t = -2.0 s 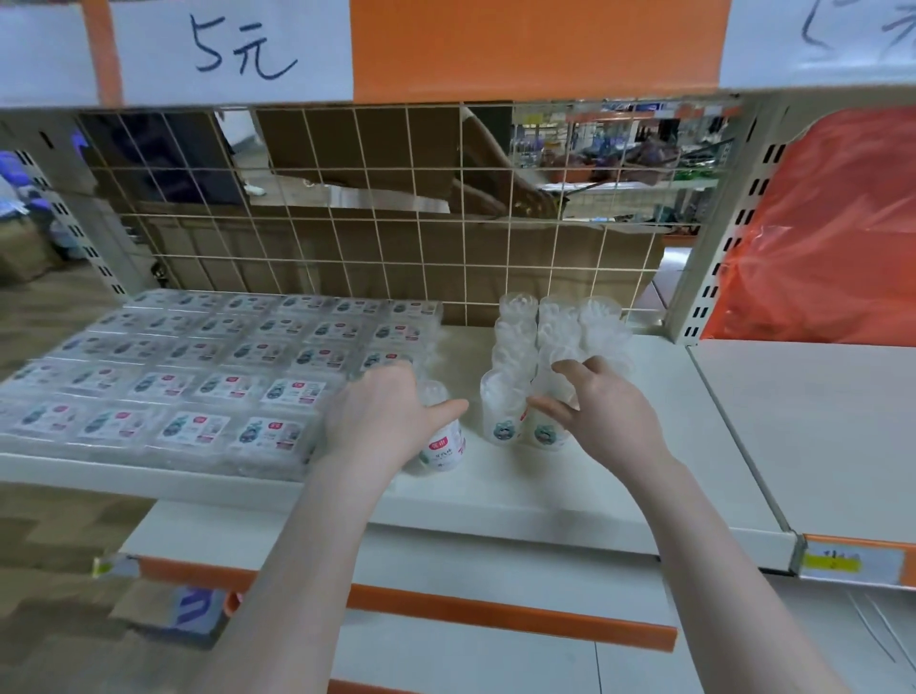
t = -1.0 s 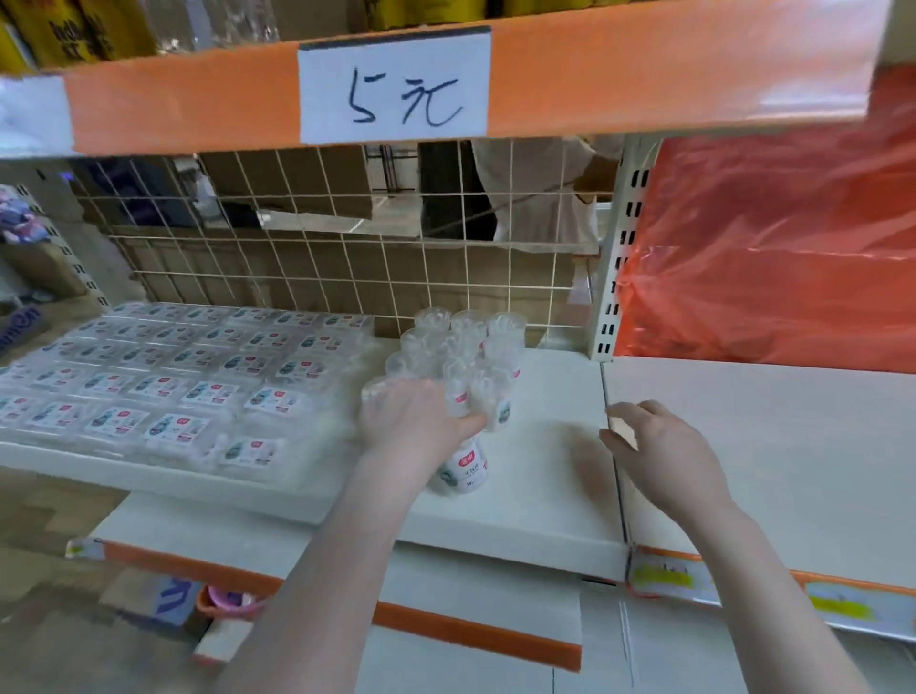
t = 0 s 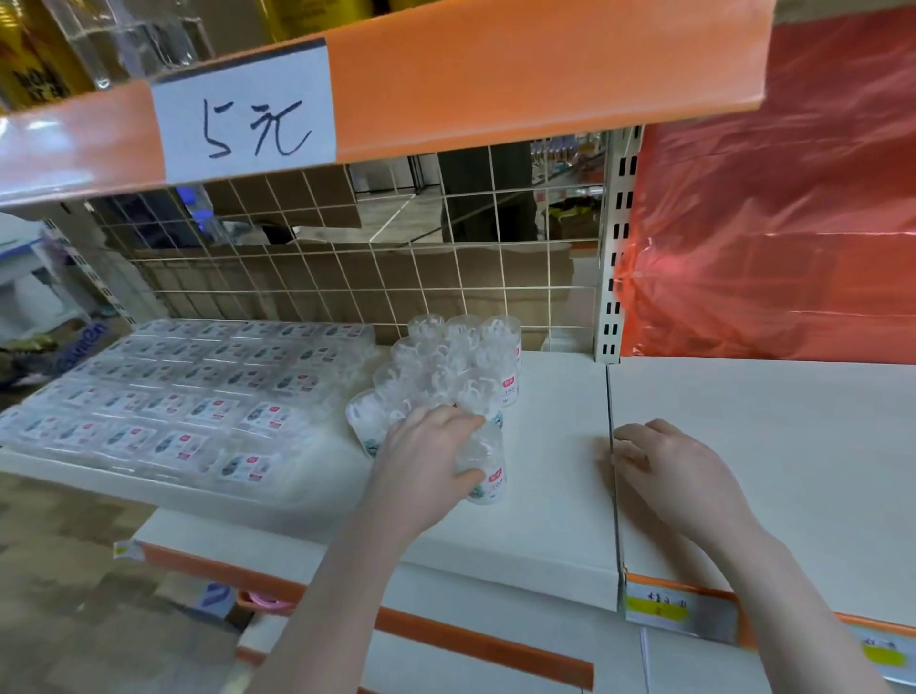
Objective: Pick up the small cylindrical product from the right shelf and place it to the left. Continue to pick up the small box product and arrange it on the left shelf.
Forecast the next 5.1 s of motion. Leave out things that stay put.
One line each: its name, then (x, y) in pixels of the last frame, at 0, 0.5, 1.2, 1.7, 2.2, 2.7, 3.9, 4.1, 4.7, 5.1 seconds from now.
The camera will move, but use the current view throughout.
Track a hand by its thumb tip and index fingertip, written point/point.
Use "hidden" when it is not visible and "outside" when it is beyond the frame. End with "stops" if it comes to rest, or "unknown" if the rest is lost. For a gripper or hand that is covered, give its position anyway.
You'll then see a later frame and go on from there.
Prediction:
clear cylindrical floss pick jar: (484, 467) (471, 452) (479, 443) (470, 441) stops
left hand: (485, 456)/(489, 399) (474, 452)/(461, 410) (482, 455)/(463, 423) (554, 495)/(535, 455) (871, 594)/(825, 517) outside outside outside outside outside
right hand: (615, 447)/(611, 428) (603, 442)/(601, 424) (631, 452)/(628, 432) (843, 588)/(870, 546) outside unknown

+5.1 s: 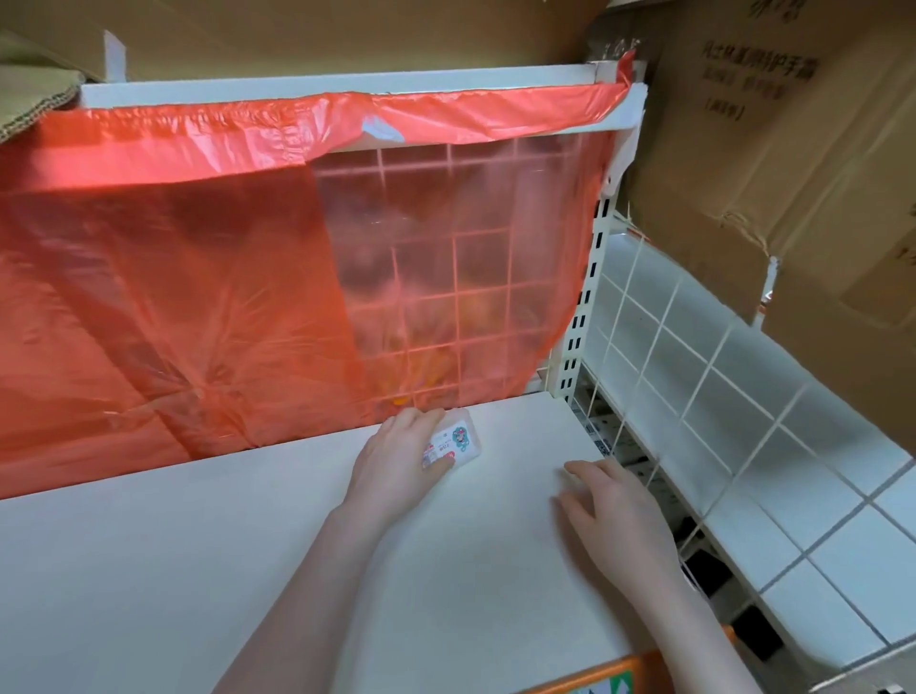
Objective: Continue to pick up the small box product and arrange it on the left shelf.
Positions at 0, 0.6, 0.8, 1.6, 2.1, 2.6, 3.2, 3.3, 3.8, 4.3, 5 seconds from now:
small clear labeled plastic box: (448, 442) (426, 466) (367, 513) outside hidden hidden outside outside outside outside outside
left hand: (451, 448)/(445, 402) (428, 484)/(411, 444) (368, 533)/(348, 478) outside unknown
right hand: (564, 489)/(563, 468) (570, 483)/(566, 459) (527, 496)/(520, 472) outside outside outside outside outside outside outside outside

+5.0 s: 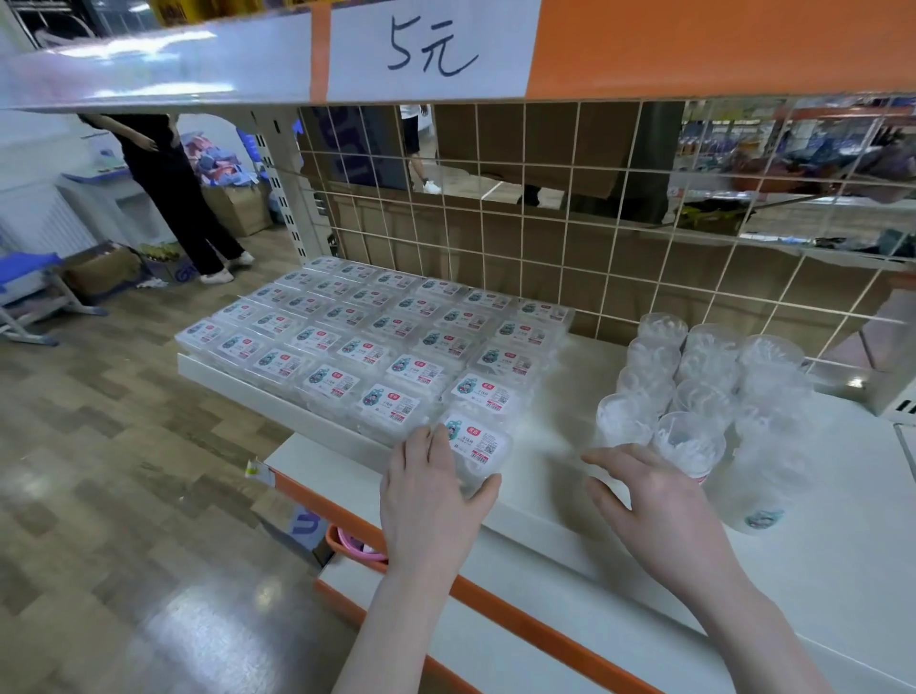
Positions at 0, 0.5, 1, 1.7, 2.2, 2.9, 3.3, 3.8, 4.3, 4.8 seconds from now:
small clear labeled plastic box: (471, 444) (456, 429) stops
left hand: (494, 486)/(439, 441) (485, 460)/(430, 416) (362, 401)/(356, 381) (311, 388)/(361, 347) (326, 410)/(379, 348) (373, 415)/(396, 365) (374, 416)/(400, 364) (379, 410)/(401, 357) (380, 409)/(398, 352) (380, 411)/(395, 351)
right hand: (591, 491)/(584, 467) (574, 515)/(566, 490) (490, 459)/(500, 429) (446, 432)/(492, 394) (440, 419)/(477, 379) (452, 492)/(468, 420) (459, 491)/(471, 418) (458, 486)/(474, 416) (451, 499)/(468, 430) (442, 443)/(490, 369)

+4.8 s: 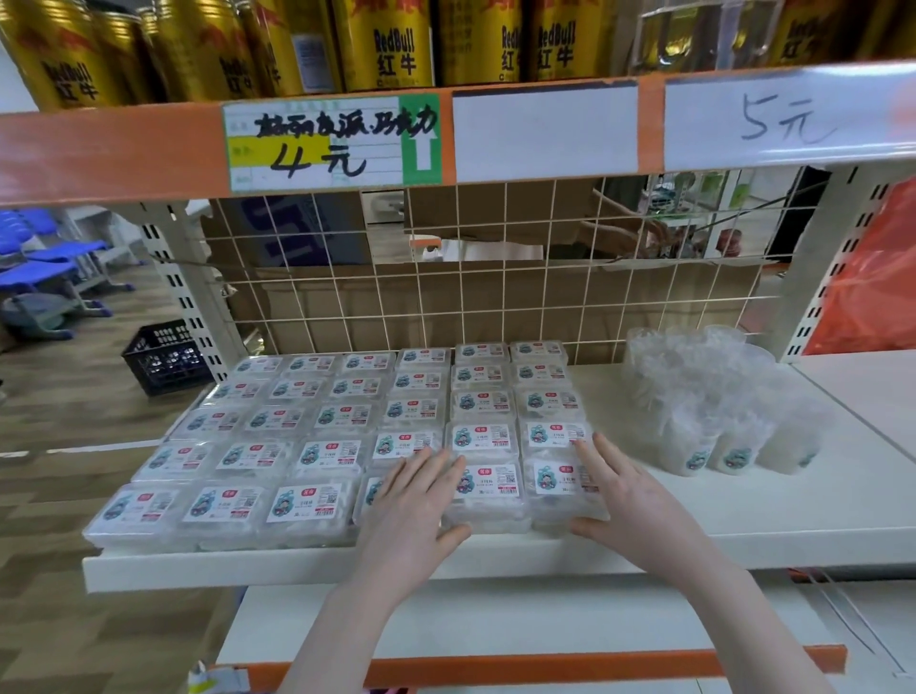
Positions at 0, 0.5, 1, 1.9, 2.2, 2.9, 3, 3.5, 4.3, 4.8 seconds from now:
left hand: (476, 504)/(466, 431) (452, 514)/(438, 431) (394, 571)/(402, 489) (370, 528)/(362, 481) (298, 527)/(287, 480) (199, 540)/(234, 491) (206, 543)/(241, 493) (227, 556)/(246, 479) (225, 523)/(248, 485) (158, 532)/(188, 444)
right hand: (558, 509)/(576, 416) (541, 506)/(548, 424) (527, 553)/(526, 478) (498, 525)/(500, 458) (435, 509)/(438, 453) (348, 545)/(328, 499) (352, 547)/(330, 501) (355, 543)/(333, 489) (344, 539)/(331, 493) (310, 522)/(325, 480)

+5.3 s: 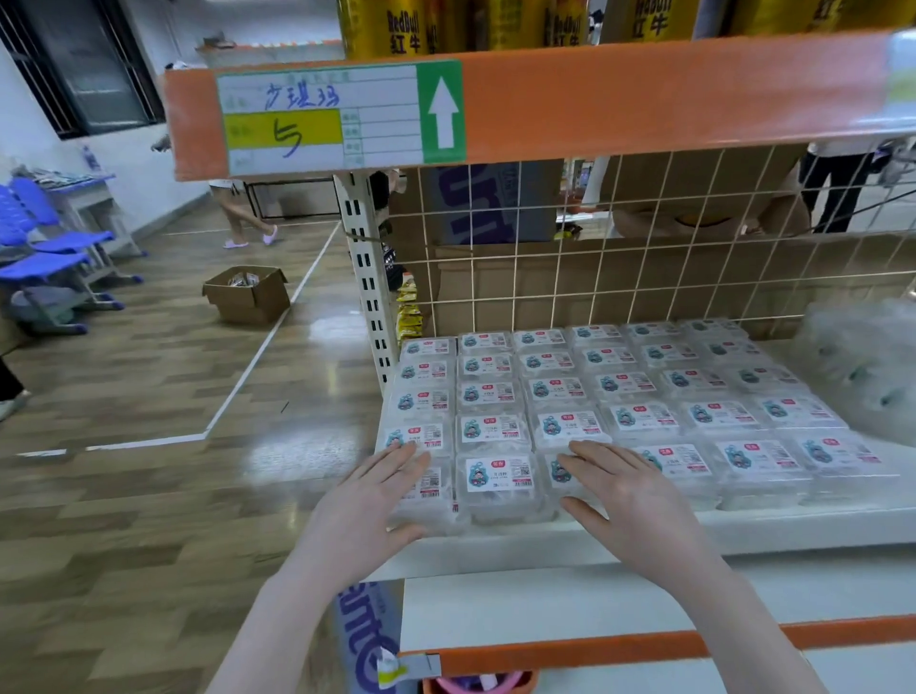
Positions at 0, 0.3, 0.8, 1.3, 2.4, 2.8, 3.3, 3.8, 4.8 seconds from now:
left hand: (435, 508)/(432, 428) (444, 495)/(418, 419) (455, 517)/(412, 410) (454, 508)/(407, 413) (433, 411)/(418, 393) (427, 412)/(411, 385) (442, 430)/(427, 406) (582, 438)/(558, 400) (899, 422)/(842, 376)
right hand: (568, 501)/(567, 462) (568, 501)/(569, 463) (568, 494)/(576, 456) (597, 458)/(607, 446) (586, 426)/(591, 413) (596, 424)/(603, 424) (623, 448)/(633, 452) (768, 456)/(780, 465) outside

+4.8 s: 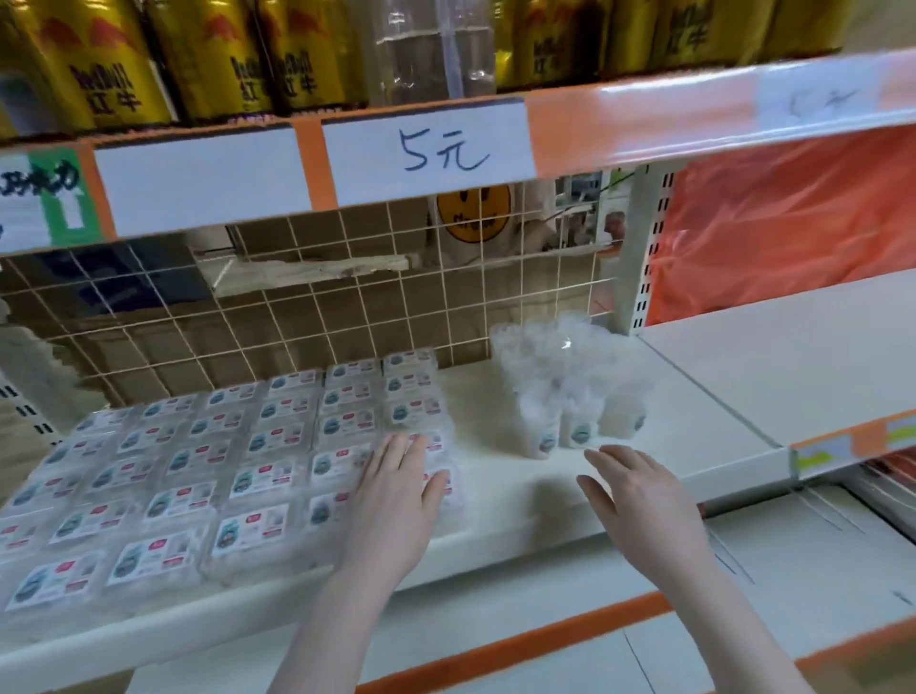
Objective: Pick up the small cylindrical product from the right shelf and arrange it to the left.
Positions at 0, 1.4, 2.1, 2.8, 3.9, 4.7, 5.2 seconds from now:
left hand: (441, 456)/(421, 413) (571, 404)/(543, 366) (579, 428)/(542, 387) (591, 387)/(517, 358) (490, 370)/(503, 338) (474, 358)/(495, 316) (498, 368)/(499, 397)
right hand: (589, 488)/(599, 468) (635, 414)/(640, 383) (642, 429)/(644, 379) (625, 404)/(623, 338) (646, 340)/(605, 313) (622, 323)/(588, 310) (614, 331)/(605, 326)

